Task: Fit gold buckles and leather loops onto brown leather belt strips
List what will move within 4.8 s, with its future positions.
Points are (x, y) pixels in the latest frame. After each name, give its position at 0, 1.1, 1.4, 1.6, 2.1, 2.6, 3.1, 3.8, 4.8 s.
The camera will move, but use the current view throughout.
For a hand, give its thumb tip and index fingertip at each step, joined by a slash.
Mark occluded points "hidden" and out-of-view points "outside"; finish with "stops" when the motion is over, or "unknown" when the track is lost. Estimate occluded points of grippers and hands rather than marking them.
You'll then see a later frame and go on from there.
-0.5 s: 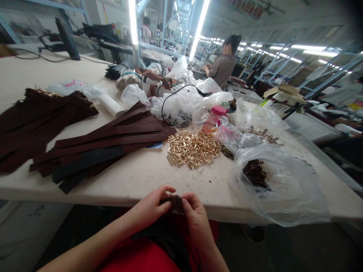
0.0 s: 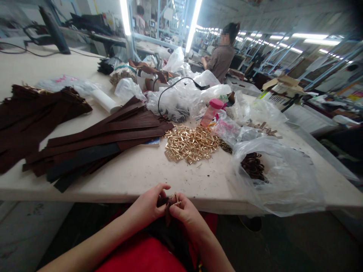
brown leather belt strip: (160, 212) (158, 219) (158, 219) (158, 223) (158, 222) (157, 224) (157, 228) (158, 228) (162, 177)
gold buckle: (174, 202) (180, 195) (179, 195) (185, 198) (190, 196) (188, 197) (187, 205) (187, 208) (199, 187)
left hand: (170, 205)/(171, 190) (169, 207)/(168, 207) (169, 208)/(168, 208) (171, 210)/(173, 209) (173, 213)/(175, 212) (172, 213)/(176, 215) (172, 221)/(170, 224) (174, 219)/(170, 230) (130, 138)/(131, 132)
right hand: (170, 208)/(172, 203) (181, 198)/(174, 193) (172, 209)/(172, 192) (173, 202)/(170, 197) (179, 198)/(176, 194) (179, 199)/(176, 193) (177, 206)/(175, 201) (179, 207)/(171, 202) (196, 177)/(200, 170)

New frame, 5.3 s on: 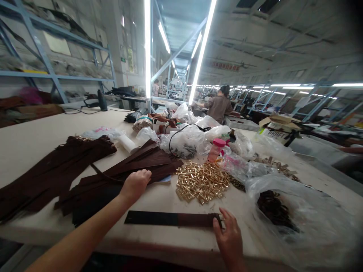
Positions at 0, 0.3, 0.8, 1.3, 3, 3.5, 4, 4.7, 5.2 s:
brown leather belt strip: (124, 180) (162, 221) (169, 244) (167, 246) hidden hidden (179, 243) (176, 251) (182, 228)
brown leather loop: hidden hidden hidden hidden (218, 215) (208, 223) (196, 231) (189, 239) hidden
left hand: (149, 179)/(149, 179) (158, 222)/(158, 223) (168, 259)/(171, 228) (132, 263)/(146, 258) unknown
right hand: (215, 220)/(218, 210) (194, 217)/(193, 211) (197, 228)/(198, 228) (208, 227)/(209, 216) (222, 207)/(213, 210) unknown

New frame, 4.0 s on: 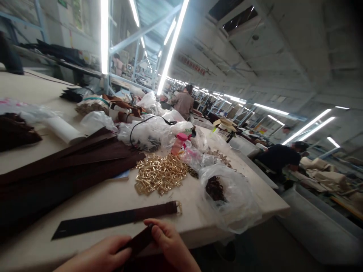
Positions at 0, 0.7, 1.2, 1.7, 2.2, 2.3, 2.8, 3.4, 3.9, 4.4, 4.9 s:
brown leather belt strip: (129, 248) (126, 258) (136, 229) (136, 227) (117, 229) (114, 233) (109, 235) (119, 237) (123, 233) (129, 238) (128, 244)
gold buckle: hidden hidden hidden (182, 178) (146, 212) (139, 220) (129, 231) (140, 224) (140, 234) (159, 213) (148, 223)
brown leather loop: (150, 228) (143, 239) hidden hidden hidden hidden hidden hidden hidden hidden hidden
left hand: (138, 252)/(135, 262) (142, 245)/(145, 231) (143, 225)/(140, 235) (146, 224)/(142, 229) (136, 216)/(134, 220) (133, 220)/(132, 223) (129, 226)/(130, 222) (138, 232)/(139, 230) (140, 235)/(136, 240) (141, 235)/(138, 240) (142, 240)/(142, 245)
right hand: (153, 227)/(145, 223) (144, 237)/(141, 234) (181, 193)/(179, 195) (181, 177)/(182, 180) (150, 213)/(148, 217) (142, 223)/(140, 226) (135, 241)/(133, 245) (141, 231)/(143, 230) (141, 248)/(140, 245) (166, 212)/(165, 208) (152, 224)/(152, 218)

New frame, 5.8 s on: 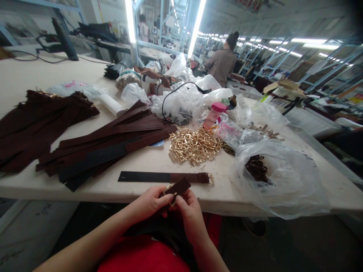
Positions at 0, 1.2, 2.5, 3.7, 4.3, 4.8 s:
brown leather belt strip: (163, 201) (168, 202) (175, 184) (168, 194) stops
gold buckle: (170, 195) (175, 201) hidden (173, 192) stops
brown leather loop: hidden hidden (255, 163) (184, 186) (185, 187) (179, 190)
left hand: (176, 197)/(176, 201) (181, 208)/(178, 211) (188, 188)/(184, 188) (179, 193)/(179, 195) (182, 194)/(181, 194) (178, 200)/(182, 193)
right hand: (177, 195)/(177, 189) (182, 196)/(181, 192) (252, 164)/(253, 164) (189, 186)/(182, 185) (183, 193)/(185, 176) (183, 187)/(178, 184)

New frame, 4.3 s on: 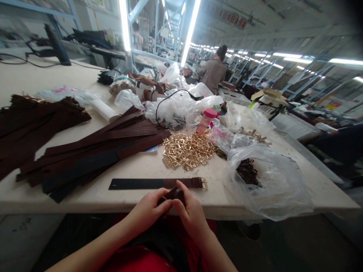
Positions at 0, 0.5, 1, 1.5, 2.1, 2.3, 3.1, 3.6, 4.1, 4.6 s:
brown leather belt strip: (162, 203) (162, 204) (156, 210) (158, 214) (155, 224) (154, 229) (152, 231) (153, 234) (157, 237) (158, 174)
gold buckle: (167, 200) (167, 201) (168, 206) (168, 209) (184, 208) (182, 209) (191, 206) (188, 217) (188, 219) (204, 171)
brown leather loop: (178, 194) (171, 197) (171, 203) hidden hidden hidden hidden hidden hidden hidden
left hand: (174, 201)/(174, 202) (170, 207)/(174, 200) (165, 209)/(170, 194) (169, 211)/(167, 200) (166, 219)/(170, 213) (168, 217)/(168, 214) (170, 211)/(172, 212) (170, 225)/(174, 218) (173, 223)/(169, 235) (165, 169)/(163, 171)
right hand: (176, 200)/(177, 183) (176, 193)/(171, 191) (185, 195)/(177, 206) (170, 211)/(167, 213) (173, 209)/(180, 212) (172, 209)/(181, 215) (177, 207)/(176, 204) (175, 219)/(174, 214) (178, 215)/(170, 210) (204, 168)/(203, 165)

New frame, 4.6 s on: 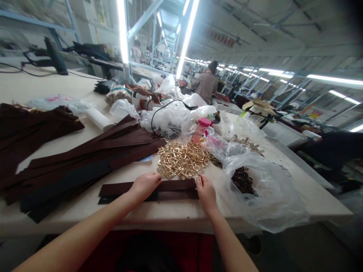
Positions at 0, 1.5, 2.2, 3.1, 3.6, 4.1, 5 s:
brown leather belt strip: (152, 187) (139, 193) stops
brown leather belt strip: hidden (135, 199) (132, 220) (156, 203) (166, 208) (165, 213) (149, 224)
gold buckle: (200, 182) hidden hidden (200, 192) stops
brown leather loop: hidden hidden hidden hidden hidden (240, 180) (175, 201)
left hand: (160, 181)/(158, 183) (137, 202)/(147, 200) (110, 219)/(128, 203) (172, 194)/(172, 195) (181, 203)/(179, 207) (176, 213)/(175, 216) (164, 213)/(163, 219)
right hand: (200, 179)/(198, 175) (190, 185)/(183, 180) (185, 190)/(185, 182) (204, 170)/(202, 170) (238, 180)/(240, 183) (245, 177)/(241, 176) (180, 201)/(176, 199)

